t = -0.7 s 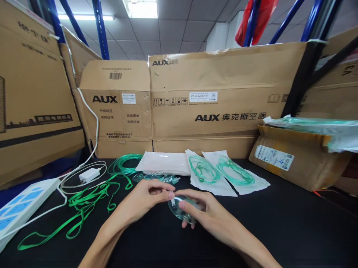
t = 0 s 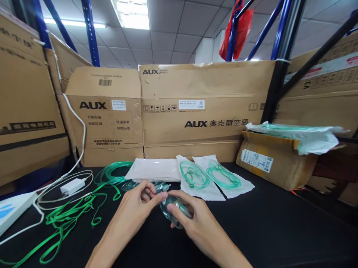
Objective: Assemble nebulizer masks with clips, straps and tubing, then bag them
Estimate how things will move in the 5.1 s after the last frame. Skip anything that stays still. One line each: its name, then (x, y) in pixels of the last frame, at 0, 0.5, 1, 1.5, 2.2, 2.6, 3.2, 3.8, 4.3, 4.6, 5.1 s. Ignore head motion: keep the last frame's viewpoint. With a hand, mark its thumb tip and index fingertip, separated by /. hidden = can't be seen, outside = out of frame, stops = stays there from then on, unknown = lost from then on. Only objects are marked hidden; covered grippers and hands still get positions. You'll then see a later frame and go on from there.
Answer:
clear green nebulizer mask: (174, 211) (173, 199) (177, 204) (179, 203) (175, 206) (175, 206) (175, 212) (176, 206) (178, 217) (177, 221) (175, 222)
metal nose clip: (164, 199) (167, 186) (172, 192) (173, 196) (172, 200) (173, 205) (176, 213) (175, 216) (181, 229) (177, 234) (176, 239)
left hand: (167, 192)/(158, 197) (166, 187)/(166, 196) (169, 193)/(171, 200) (170, 200)/(176, 194) (168, 205)/(172, 207) (169, 208)/(174, 209) (170, 215)/(175, 215) (168, 217)/(174, 215) (172, 233)/(178, 232) (177, 237)/(173, 232) (176, 230)/(170, 237)
right hand: (167, 204)/(163, 196) (172, 189)/(166, 187) (173, 191)/(173, 193) (173, 195)/(175, 195) (173, 202)/(172, 201) (174, 208)/(174, 207) (176, 217)/(178, 216) (174, 228)/(178, 218) (175, 239)/(180, 231) (175, 236)/(176, 237) (174, 231)/(174, 247)

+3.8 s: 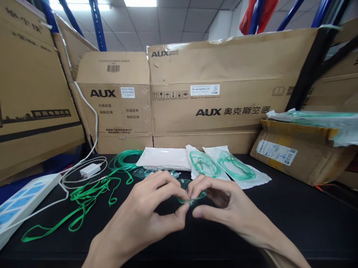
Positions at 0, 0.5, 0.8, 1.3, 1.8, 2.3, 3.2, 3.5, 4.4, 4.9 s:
clear green nebulizer mask: (191, 193) (194, 203) (194, 207) (191, 207) (190, 206) (196, 202) (195, 205) (197, 206) (194, 218) (193, 234)
metal nose clip: (190, 202) (198, 215) (194, 219) (193, 224) (193, 220) (200, 219) (199, 222) (199, 222) (196, 234) (197, 241)
left hand: (182, 202)/(189, 201) (188, 218)/(195, 217) (193, 222)/(189, 217) (193, 215)/(186, 221) (195, 217)/(185, 209) (182, 205)/(193, 205) (184, 206)/(191, 213) (185, 216)/(196, 216) (184, 227)/(197, 234) (184, 236)/(193, 246)
right hand: (190, 213)/(193, 204) (193, 224)/(198, 217) (193, 221)/(195, 223) (192, 216)/(192, 232) (192, 215)/(193, 225) (194, 217)/(197, 219) (198, 224)/(195, 228) (201, 224)/(200, 228) (198, 237)/(200, 243) (194, 249)/(198, 252)

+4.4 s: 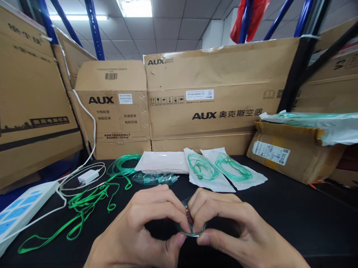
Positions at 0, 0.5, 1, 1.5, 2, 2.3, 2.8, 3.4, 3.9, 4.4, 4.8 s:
clear green nebulizer mask: (191, 220) (189, 234) (188, 210) (191, 210) (194, 214) (192, 215) (191, 219) (190, 203) (181, 192) (179, 212) (179, 214)
metal nose clip: (192, 234) (194, 242) (195, 219) (194, 223) (201, 225) (196, 230) (193, 237) (187, 193) (183, 188) (177, 212) (176, 214)
left hand: (182, 229)/(193, 235) (182, 238)/(190, 247) (186, 224)/(191, 219) (180, 219)/(190, 220) (193, 229)/(196, 219) (191, 222)/(190, 216) (187, 219)/(188, 221) (187, 198)/(183, 202) (180, 178)/(171, 205) (141, 181)/(141, 184) (114, 173)/(113, 176)
right hand: (195, 238)/(196, 243) (191, 249)/(195, 252) (197, 215)/(194, 213) (194, 222)/(193, 223) (199, 229)/(198, 227) (194, 235)/(191, 234) (193, 232)/(191, 242) (187, 192)/(185, 193) (185, 193)/(178, 179) (183, 220)/(176, 204) (183, 219)/(175, 204)

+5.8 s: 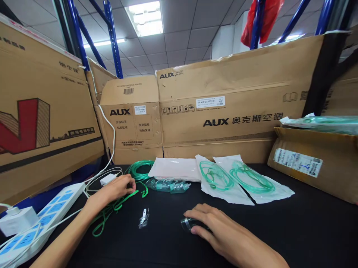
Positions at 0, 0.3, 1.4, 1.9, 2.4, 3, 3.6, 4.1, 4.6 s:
clear green nebulizer mask: (191, 225) (191, 224) (222, 218) (227, 218) (231, 212) (231, 212) (231, 212) (231, 212) (222, 206)
metal nose clip: (187, 223) (187, 223) (216, 217) (218, 214) (218, 211) hidden hidden hidden (213, 203)
green elastic strap: (129, 196) (132, 194) (201, 214) (204, 220) (202, 228) (201, 228) (204, 225) (196, 215) (197, 210)
left hand: (133, 190)/(134, 190) (129, 198)/(149, 188) (186, 207)/(190, 209) (200, 225)/(205, 221) (198, 230)/(199, 233) (191, 226)/(194, 231) (198, 226)/(203, 233) (210, 227)/(213, 232) (206, 220)/(208, 222)
right hand: (195, 230)/(185, 216) (196, 227)/(184, 217) (224, 222)/(215, 210) (222, 216)/(213, 208) (213, 240)/(202, 233) (219, 238)/(213, 238) (218, 232)/(212, 231) (218, 230)/(214, 225) (221, 206)/(217, 196)

